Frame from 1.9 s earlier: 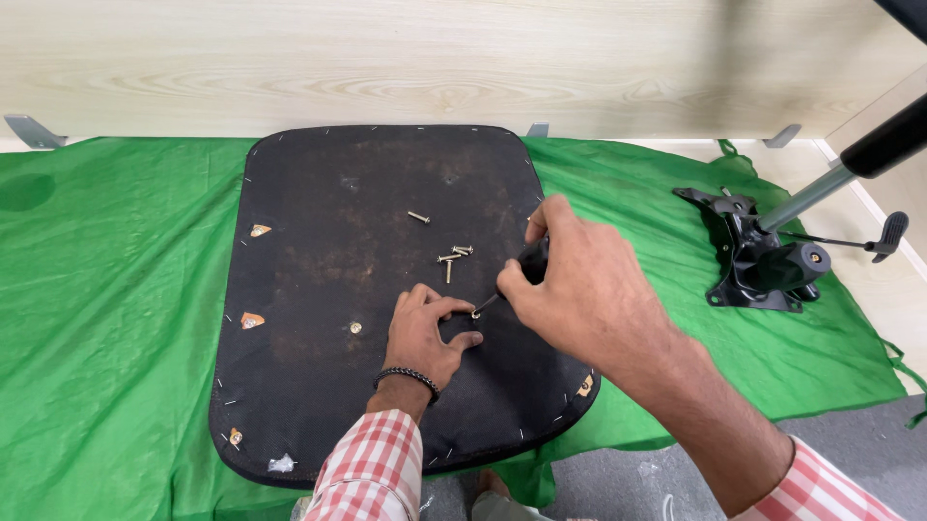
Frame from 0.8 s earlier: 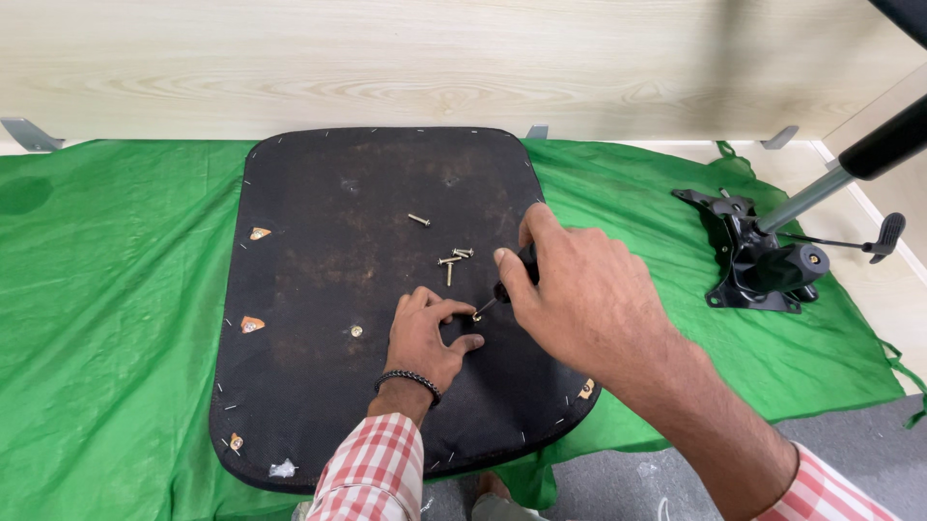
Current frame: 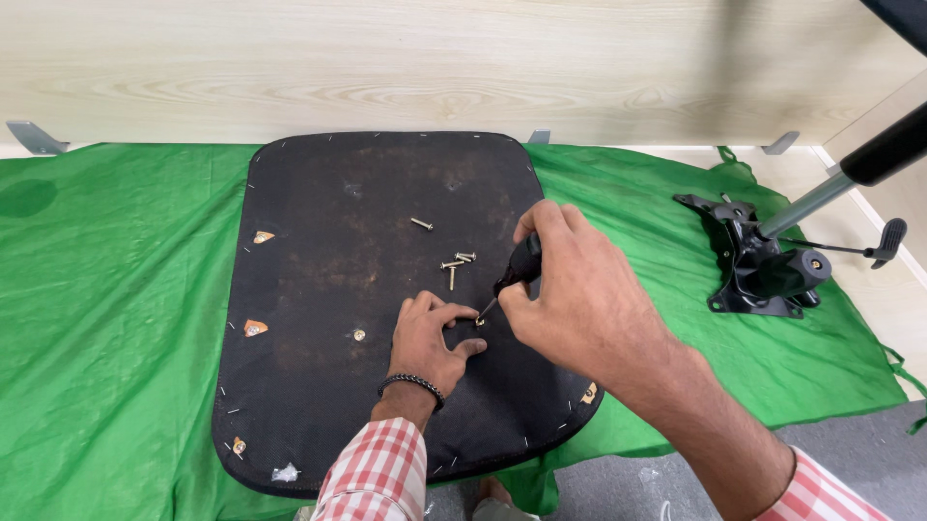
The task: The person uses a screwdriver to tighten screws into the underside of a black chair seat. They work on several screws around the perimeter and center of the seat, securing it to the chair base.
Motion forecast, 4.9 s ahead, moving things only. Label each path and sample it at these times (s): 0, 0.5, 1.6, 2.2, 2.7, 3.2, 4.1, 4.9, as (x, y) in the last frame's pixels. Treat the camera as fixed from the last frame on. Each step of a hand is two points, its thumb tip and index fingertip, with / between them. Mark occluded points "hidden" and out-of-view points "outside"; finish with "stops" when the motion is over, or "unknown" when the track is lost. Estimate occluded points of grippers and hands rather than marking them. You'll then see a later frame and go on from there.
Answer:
right hand: (516, 281)/(529, 230) (510, 280)/(529, 229) (503, 270)/(536, 234) (502, 265)/(538, 226) (496, 269)/(546, 241) (510, 283)/(531, 226) (513, 279)/(541, 225) (508, 272)/(551, 246)

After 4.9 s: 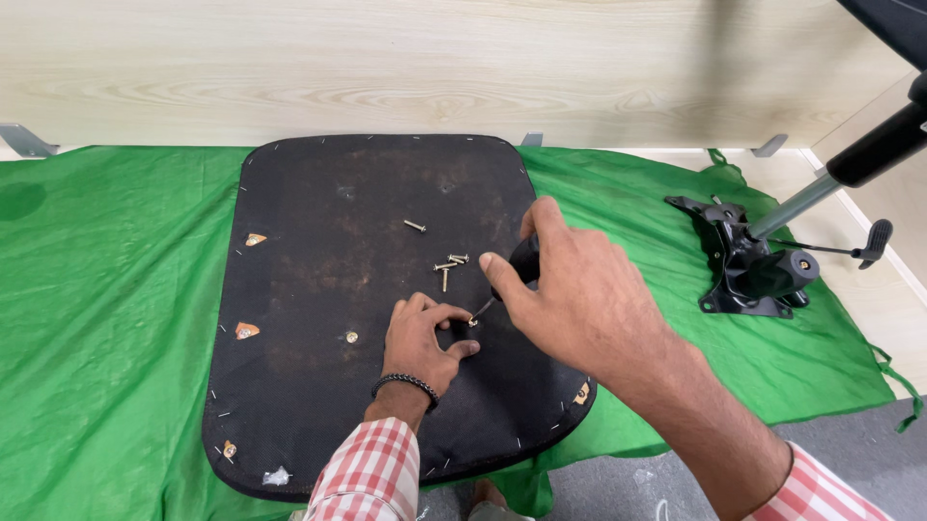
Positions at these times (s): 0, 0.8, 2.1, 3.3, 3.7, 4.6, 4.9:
right hand: (501, 272)/(543, 246) (509, 279)/(530, 222) (507, 275)/(537, 228) (494, 272)/(534, 249) (490, 270)/(538, 237) (515, 273)/(546, 244) (506, 290)/(512, 233)

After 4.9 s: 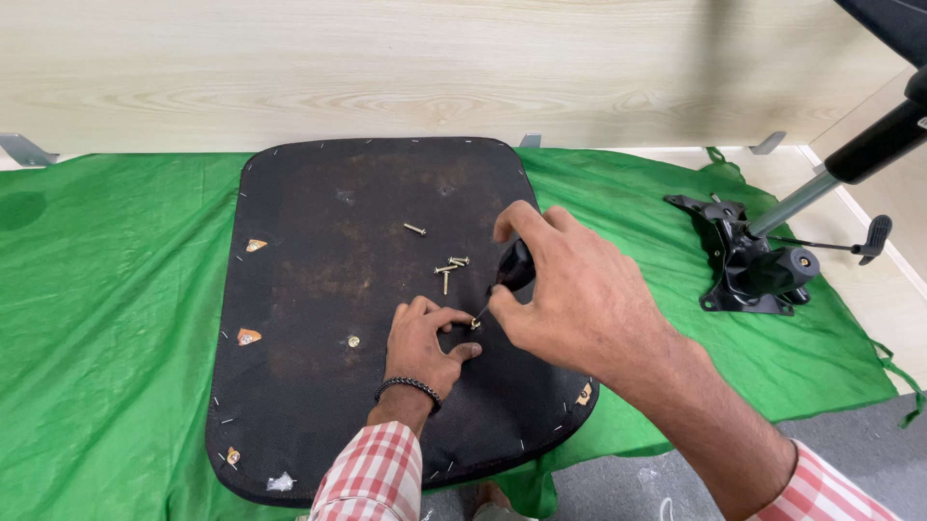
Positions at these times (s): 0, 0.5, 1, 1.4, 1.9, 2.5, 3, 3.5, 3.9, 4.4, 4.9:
right hand: (505, 293)/(510, 236) (503, 294)/(527, 235) (514, 293)/(528, 240) (512, 280)/(543, 248) (504, 270)/(538, 243) (509, 289)/(534, 230) (519, 291)/(544, 239) (498, 264)/(522, 249) (501, 267)/(534, 255) (506, 268)/(547, 253) (502, 281)/(540, 250)

